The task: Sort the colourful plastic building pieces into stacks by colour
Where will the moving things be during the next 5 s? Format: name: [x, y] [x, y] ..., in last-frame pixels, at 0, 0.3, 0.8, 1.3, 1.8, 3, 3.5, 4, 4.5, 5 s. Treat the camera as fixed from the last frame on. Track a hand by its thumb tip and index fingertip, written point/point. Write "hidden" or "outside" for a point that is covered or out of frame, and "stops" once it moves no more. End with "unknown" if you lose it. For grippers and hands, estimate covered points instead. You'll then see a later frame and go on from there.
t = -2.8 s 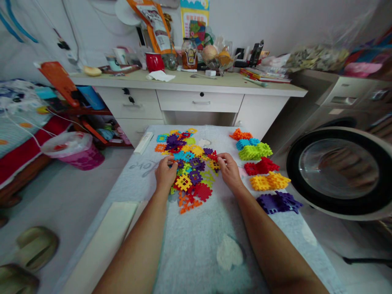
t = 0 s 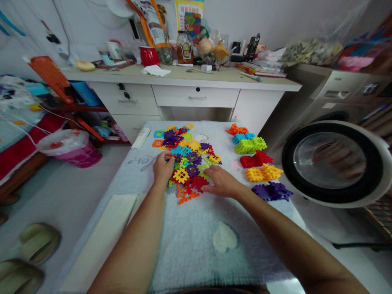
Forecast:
solid red square building piece: [199, 184] [200, 183] [203, 181] [242, 159] [246, 162] hidden hidden hidden hidden hidden
yellow window building piece: [181, 176] [181, 176] [181, 176] [181, 176] [181, 176] [181, 176] [181, 176] [184, 175] [186, 169] hidden
left hand: [172, 158]/[171, 153] [172, 158]/[171, 154] [172, 158]/[171, 154] [172, 158]/[171, 154] [173, 158]/[171, 153] [173, 158]/[172, 154] [172, 158]/[171, 154] [161, 155]/[163, 152] [164, 155]/[164, 152] [168, 156]/[168, 153]
right hand: [204, 187]/[204, 174] [204, 189]/[200, 179] [202, 188]/[200, 178] [242, 164]/[236, 153] [251, 162]/[242, 156] [213, 156]/[210, 156] [207, 159]/[206, 155] [188, 187]/[183, 172] [185, 184]/[181, 174] [202, 160]/[199, 157]

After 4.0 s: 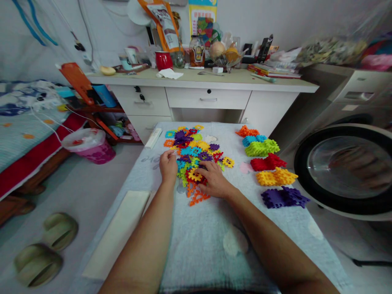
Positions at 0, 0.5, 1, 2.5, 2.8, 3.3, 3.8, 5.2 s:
red plastic building piece: hidden hidden [210, 165] [258, 163] hidden hidden hidden hidden
yellow window building piece: [195, 175] [197, 169] hidden [214, 172] stops
yellow square building piece: hidden hidden hidden hidden hidden hidden [216, 147] [221, 153]
left hand: [173, 155]/[174, 152] [175, 155]/[175, 152] [179, 156]/[178, 153] [179, 157]/[178, 153] [180, 157]/[180, 152] [190, 159]/[191, 156] [185, 151]/[186, 147] [189, 156]/[185, 145]
right hand: [198, 187]/[194, 172] [195, 184]/[192, 174] [213, 161]/[209, 158] [264, 167]/[256, 158] [233, 161]/[229, 152] [211, 149]/[207, 144] [220, 145]/[216, 147] [224, 153]/[222, 150]

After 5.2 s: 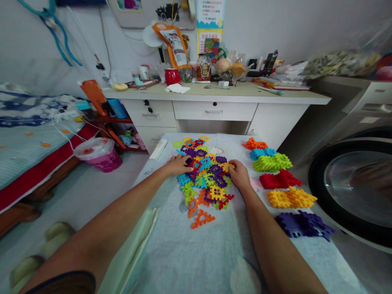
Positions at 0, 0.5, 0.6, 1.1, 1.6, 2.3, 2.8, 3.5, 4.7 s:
left hand: [193, 169]/[190, 157] [192, 148]/[191, 149] [193, 145]/[191, 139] [200, 147]/[193, 141] [198, 167]/[199, 165] [210, 146]/[207, 140] [211, 158]/[206, 159] [218, 151]/[214, 145] [186, 179]/[178, 165]

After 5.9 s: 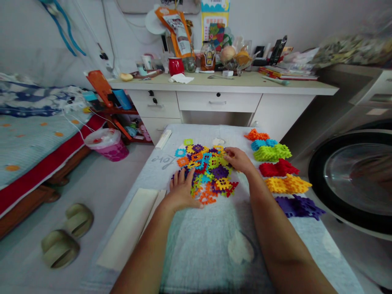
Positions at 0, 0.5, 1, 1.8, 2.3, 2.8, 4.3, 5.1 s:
yellow square building piece: [224, 156] [235, 161] [236, 158] [275, 184] [275, 183] hidden hidden hidden
yellow window building piece: hidden hidden [237, 166] [237, 166] [237, 166] [237, 166] [275, 183] hidden
left hand: [200, 206]/[192, 170] [198, 191]/[197, 167] [192, 176]/[188, 167] [193, 176]/[188, 166] [193, 175]/[187, 165] [194, 176]/[188, 165] [195, 177]/[188, 166] [196, 180]/[190, 165]
right hand: [226, 156]/[224, 151] [235, 165]/[237, 157] [237, 162]/[236, 152] [281, 189]/[270, 179] [283, 188]/[270, 177] [274, 171]/[266, 168] [286, 188]/[272, 180] [229, 182]/[225, 173]

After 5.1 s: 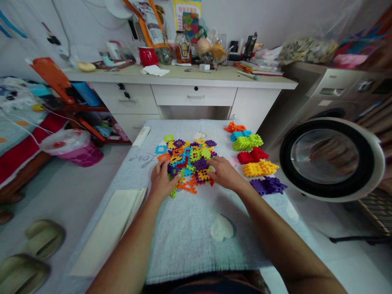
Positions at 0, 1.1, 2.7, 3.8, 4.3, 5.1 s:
purple square building piece: [201, 164] [201, 164] [204, 164] [249, 170] [259, 184] [256, 187]
right hand: [210, 172]/[205, 165] [233, 180]/[218, 164] [206, 169]/[205, 166] [252, 178]/[243, 163] [268, 189]/[253, 178] [255, 188]/[245, 174]

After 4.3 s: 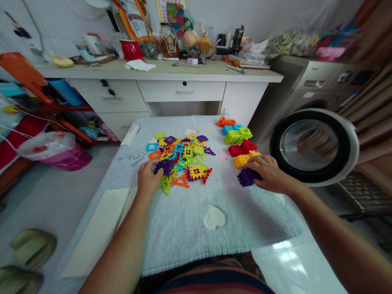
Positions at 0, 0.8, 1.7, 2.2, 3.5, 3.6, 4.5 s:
solid purple building piece: [163, 167] [165, 168] [168, 165] [194, 169] [249, 175] stops
right hand: [257, 178]/[243, 169] [245, 178]/[235, 166] [175, 168]/[174, 163] [198, 164]/[198, 161] [258, 179]/[243, 168] [257, 179]/[242, 169] [199, 178]/[194, 168]

